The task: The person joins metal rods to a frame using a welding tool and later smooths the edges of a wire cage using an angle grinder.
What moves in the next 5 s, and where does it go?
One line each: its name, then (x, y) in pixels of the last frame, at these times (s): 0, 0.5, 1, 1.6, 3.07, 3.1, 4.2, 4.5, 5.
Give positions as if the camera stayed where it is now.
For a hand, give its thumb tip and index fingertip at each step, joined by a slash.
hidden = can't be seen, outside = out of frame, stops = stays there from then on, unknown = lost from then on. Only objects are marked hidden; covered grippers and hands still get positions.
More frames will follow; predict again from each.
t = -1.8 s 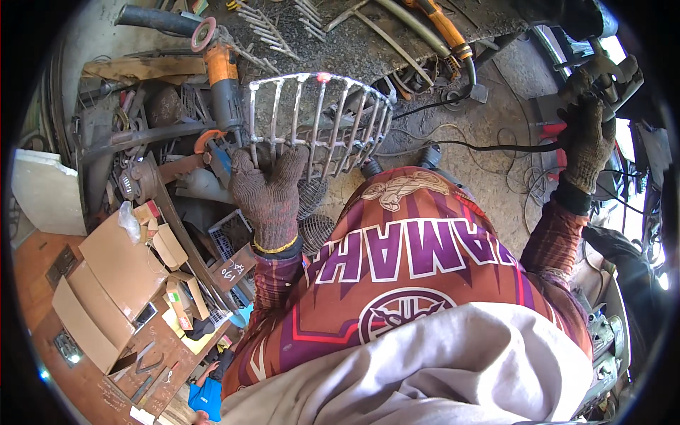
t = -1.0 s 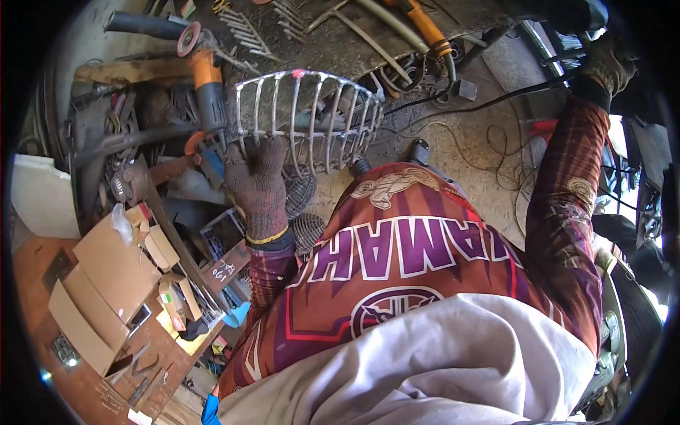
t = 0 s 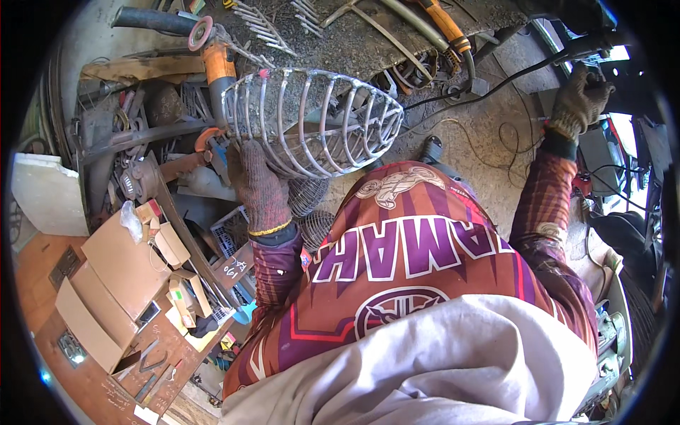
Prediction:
wire cage: (311, 122) (321, 124) (315, 122) (310, 134) (312, 138) (310, 138) (313, 140) stops
metal chipping hammer: (380, 30) (380, 30) (380, 30) (380, 30) (380, 84) (377, 84) (361, 103) (365, 99) (381, 106)
left hand: (243, 141)/(241, 127) (244, 134)/(254, 112) (264, 134)/(248, 114) (250, 152)/(261, 134) (289, 160)/(274, 144) (289, 160)/(273, 143) (281, 150)/(279, 148) (281, 149)/(279, 146) (285, 150)/(285, 149)
right hand: (580, 60)/(592, 75) (542, 76)/(562, 80) (517, 75)/(537, 71) (407, 78)/(415, 42) (397, 111)/(399, 106) (394, 114)/(395, 107) (379, 134)/(380, 120) (380, 129)/(379, 118) (392, 136)/(395, 120)

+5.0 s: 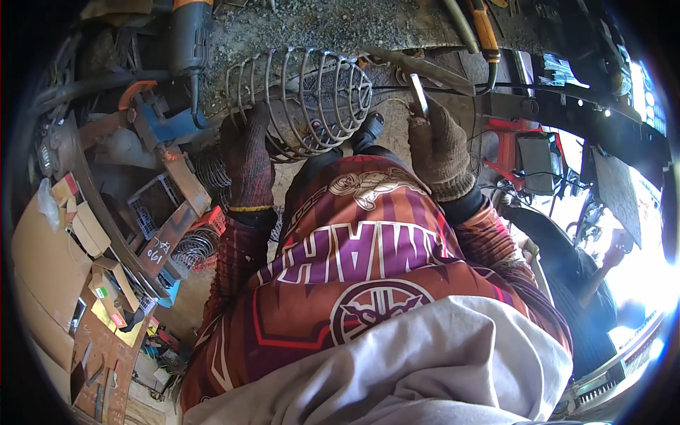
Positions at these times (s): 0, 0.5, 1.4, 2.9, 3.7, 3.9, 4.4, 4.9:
wire cage: (300, 102) (285, 97) (286, 94) (254, 69) outside outside outside outside
metal chipping hammer: (416, 87) (402, 73) (419, 69) (416, 20) stops
orange and black angle grinder: (190, 25) (190, 25) (190, 25) (190, 25) (190, 25) (192, 14) outside outside
left hand: (259, 109)/(253, 107) (236, 107)/(231, 101) (237, 108)/(227, 101) (152, 97)/(153, 71) outside outside outside (232, 1)/(209, 4)
right hand: (413, 120)/(412, 103) (402, 109)/(400, 86) (413, 108)/(407, 95) (444, 80)/(467, 56) (441, 117)/(445, 98) (438, 120)/(441, 102) (439, 116)/(441, 103) (413, 103)/(411, 86)

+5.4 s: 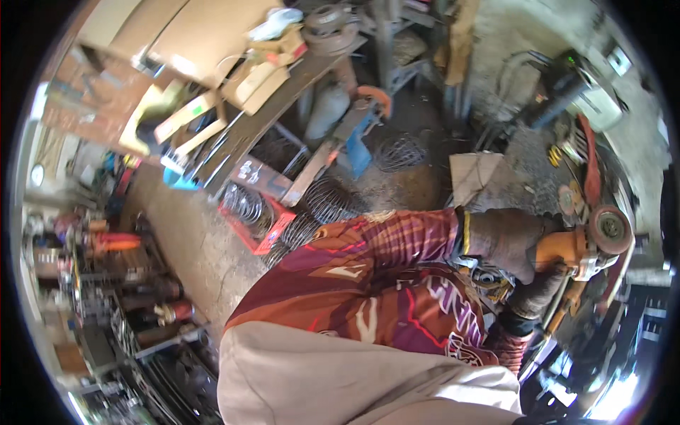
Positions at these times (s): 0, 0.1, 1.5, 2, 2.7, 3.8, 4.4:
wire cage: (541, 246) (541, 246) (541, 246) (531, 233) (525, 233) (449, 235) (444, 241)
orange and black angle grinder: (563, 249) (565, 256) (543, 374) (534, 390) (535, 368) (513, 297) (515, 287)
left hand: (527, 277)/(550, 235) (527, 285)/(552, 242) (496, 372)/(516, 357) (562, 238)/(563, 205) (550, 223)/(538, 204) (441, 230)/(434, 228) (430, 234)/(430, 227)
right hand: (550, 265)/(553, 244) (556, 273)/(555, 252) (548, 382)/(554, 370) (536, 400)/(546, 387) (536, 366)/(550, 356) (487, 311)/(518, 303) (487, 303)/(522, 295)

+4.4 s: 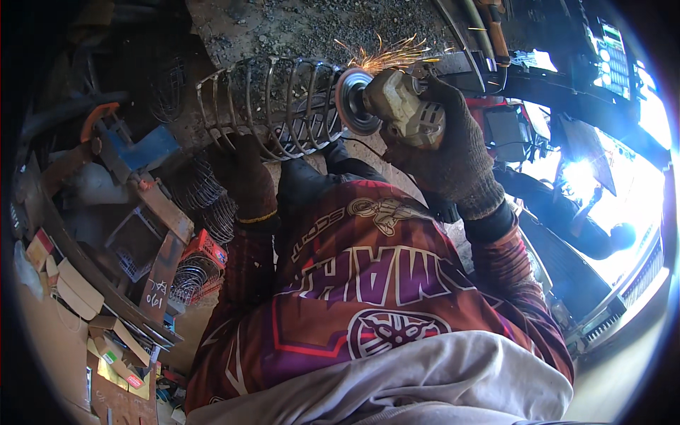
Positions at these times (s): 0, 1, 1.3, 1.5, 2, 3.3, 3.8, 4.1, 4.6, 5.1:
wire cage: (271, 106) (265, 113) (261, 112) stops
left hand: (246, 138)/(237, 136) (240, 137)/(224, 129) (240, 139)/(216, 135) (237, 137)/(213, 131) (231, 138)/(215, 131) (230, 134)/(207, 128) (219, 141)/(203, 135) (226, 139)/(208, 135) (233, 136)/(218, 127) (232, 132)/(217, 127)

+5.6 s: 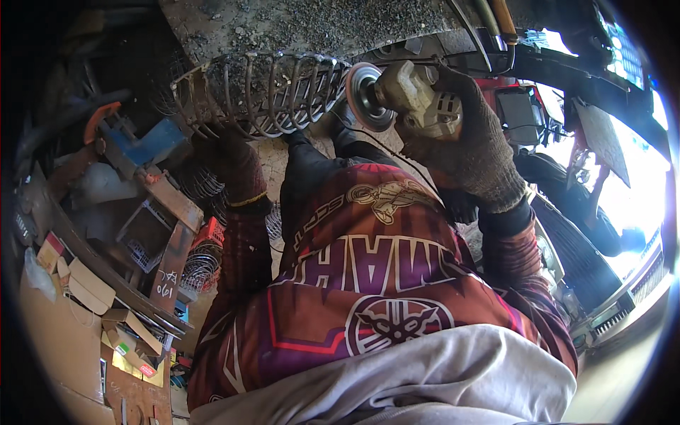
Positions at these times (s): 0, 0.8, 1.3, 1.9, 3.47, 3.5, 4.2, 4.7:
wire cage: (258, 95) (253, 95) (245, 95) (245, 98) (246, 95) (246, 94) (250, 95) (250, 90)
orange and black angle grinder: (416, 102) (403, 89) (407, 88) (374, 99) (375, 94) (374, 95) (371, 106) (370, 98)
left hand: (192, 146)/(188, 129) (195, 144)/(195, 122) (188, 133)/(188, 115) (191, 146)/(190, 123) (194, 134)/(197, 119) (195, 134)/(195, 117) (197, 133)/(191, 124) (211, 121)/(202, 113)
right hand: (410, 142)/(436, 72) (394, 133)/(422, 57) (397, 135)/(426, 58) (368, 155)/(398, 54) (367, 153)/(401, 51) (367, 154)/(401, 50) (364, 163)/(398, 64) (362, 159)/(393, 54)

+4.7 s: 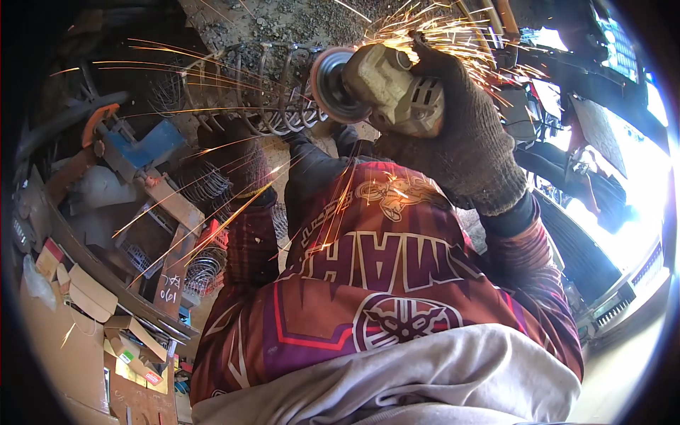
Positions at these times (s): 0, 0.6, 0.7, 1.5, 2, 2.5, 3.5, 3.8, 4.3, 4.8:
orange and black angle grinder: (391, 90) (392, 94) (393, 90) (414, 100) (398, 90) (391, 97) (398, 81) (404, 82) (437, 73) (402, 99)
left hand: (215, 120)/(206, 112) (205, 123)/(209, 99) (199, 129)/(202, 107) (198, 135)/(195, 110) (199, 134)/(195, 114) (235, 111)/(215, 110) (223, 118)/(213, 104) (216, 119)/(213, 106) (219, 114)/(207, 112) (243, 117)/(240, 123)
right hand: (384, 149)/(412, 50) (384, 148)/(414, 49) (384, 150)/(413, 50) (406, 145)/(433, 69) (389, 143)/(421, 50) (386, 146)/(414, 48) (386, 136)/(420, 44) (390, 136)/(419, 48) (430, 111)/(449, 51) (399, 151)/(424, 60)

